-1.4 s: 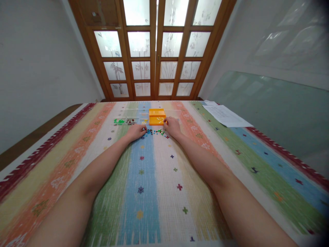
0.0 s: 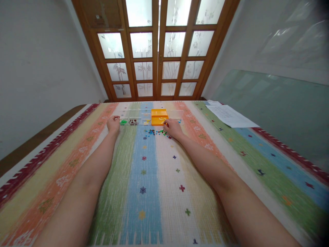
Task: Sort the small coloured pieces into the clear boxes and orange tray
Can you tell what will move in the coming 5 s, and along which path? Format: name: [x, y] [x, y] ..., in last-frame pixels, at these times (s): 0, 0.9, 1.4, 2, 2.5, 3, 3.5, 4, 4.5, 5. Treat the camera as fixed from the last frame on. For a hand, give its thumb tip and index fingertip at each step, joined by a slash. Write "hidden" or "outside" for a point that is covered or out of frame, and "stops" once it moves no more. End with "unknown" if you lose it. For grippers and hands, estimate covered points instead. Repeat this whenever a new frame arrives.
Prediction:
small green piece: hidden hidden hidden hidden hidden hidden hidden [146, 127] [122, 117] hidden
right hand: [165, 125]/[164, 125] [153, 135]/[149, 131] [151, 138]/[147, 135] [153, 136]/[150, 138] [153, 137]/[151, 138] [154, 134]/[152, 135] [158, 131]/[156, 131] stops

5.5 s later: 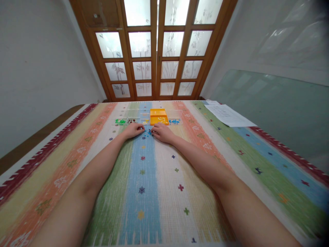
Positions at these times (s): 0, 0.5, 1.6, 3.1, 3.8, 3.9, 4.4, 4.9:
small blue piece: hidden [148, 137] [172, 118] hidden hidden hidden hidden hidden
small brown piece: hidden hidden hidden [147, 129] [131, 119] [130, 119] hidden hidden
left hand: [144, 131]/[144, 132] [144, 131]/[144, 131] [147, 132]/[149, 131] [146, 131]/[147, 131] [130, 120]/[131, 120] [129, 120]/[130, 120] [137, 122]/[138, 122] [147, 131]/[149, 130]
right hand: [152, 134]/[151, 134] [149, 140]/[148, 139] [174, 118]/[173, 119] [166, 123]/[164, 123] [165, 123]/[163, 124] [165, 123]/[163, 124] [160, 126]/[159, 127] [160, 126]/[159, 128]

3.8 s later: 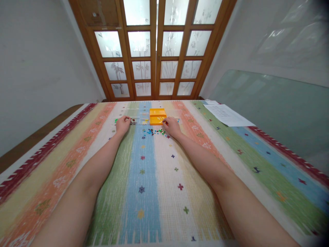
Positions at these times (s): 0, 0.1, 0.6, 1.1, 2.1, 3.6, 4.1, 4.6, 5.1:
small brown piece: hidden hidden hidden hidden [147, 129] [146, 128] [136, 120] hidden hidden
left hand: [130, 120]/[130, 120] [129, 119]/[129, 119] [136, 122]/[138, 121] [146, 131]/[148, 130] [145, 131]/[147, 131] [146, 130]/[146, 130] [135, 121]/[135, 121] [138, 126]/[139, 126] [144, 131]/[144, 132]
right hand: [164, 123]/[163, 124] [164, 123]/[163, 124] [160, 126]/[158, 127] [159, 126]/[159, 127] [159, 126]/[159, 128] stops

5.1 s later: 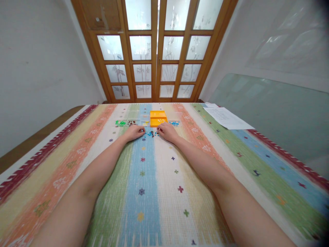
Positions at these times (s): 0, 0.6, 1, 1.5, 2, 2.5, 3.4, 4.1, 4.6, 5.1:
small blue piece: hidden [153, 133] [158, 128] [171, 123] hidden hidden hidden hidden hidden hidden
left hand: [144, 133]/[145, 134] [151, 132]/[151, 132] [149, 132]/[149, 132] [146, 135]/[148, 134] [147, 134]/[148, 135] [149, 130]/[149, 131] [151, 133]/[153, 130] [148, 132]/[150, 131] [143, 131]/[145, 130] [143, 131]/[143, 131]
right hand: [158, 130]/[157, 131] [153, 133]/[153, 132] [158, 128]/[158, 129] [174, 121]/[173, 123] [171, 122]/[171, 123] [158, 128]/[158, 128] [166, 122]/[166, 123] [172, 121]/[171, 123] [170, 121]/[170, 123] [169, 122]/[169, 123]

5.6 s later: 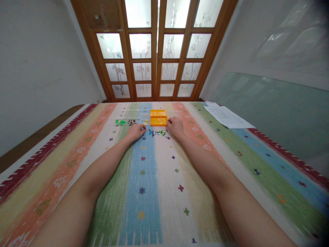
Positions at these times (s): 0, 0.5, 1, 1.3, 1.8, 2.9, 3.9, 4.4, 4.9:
small green piece: [145, 128] [126, 118] [118, 119] [119, 119] hidden hidden hidden hidden hidden
small blue piece: hidden hidden hidden hidden hidden hidden [154, 132] [159, 126] [173, 118]
left hand: [145, 130]/[146, 130] [126, 119]/[126, 118] [118, 119]/[117, 119] [118, 119]/[118, 119] [132, 121]/[132, 121] [143, 128]/[144, 128] stops
right hand: [169, 122]/[168, 123] [168, 122]/[168, 123] [168, 122]/[167, 123] [167, 122]/[167, 124] [162, 130]/[160, 130] [158, 132]/[157, 132] [156, 134]/[155, 134] [160, 127]/[159, 128] [175, 118]/[173, 118]

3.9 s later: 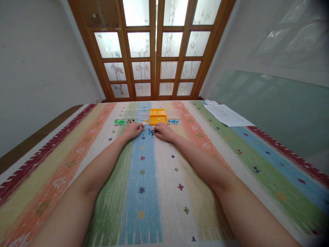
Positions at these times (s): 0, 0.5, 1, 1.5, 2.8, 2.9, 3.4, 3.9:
small blue piece: [153, 132] [158, 126] [172, 117] hidden hidden hidden hidden hidden
small blue piece: hidden hidden hidden hidden hidden hidden [149, 133] [163, 121]
right hand: [155, 133]/[154, 134] [160, 127]/[158, 128] [174, 117]/[172, 117] [175, 117]/[173, 115] [152, 138]/[150, 135] [152, 138]/[149, 136] [151, 137]/[149, 138] [164, 122]/[163, 122]

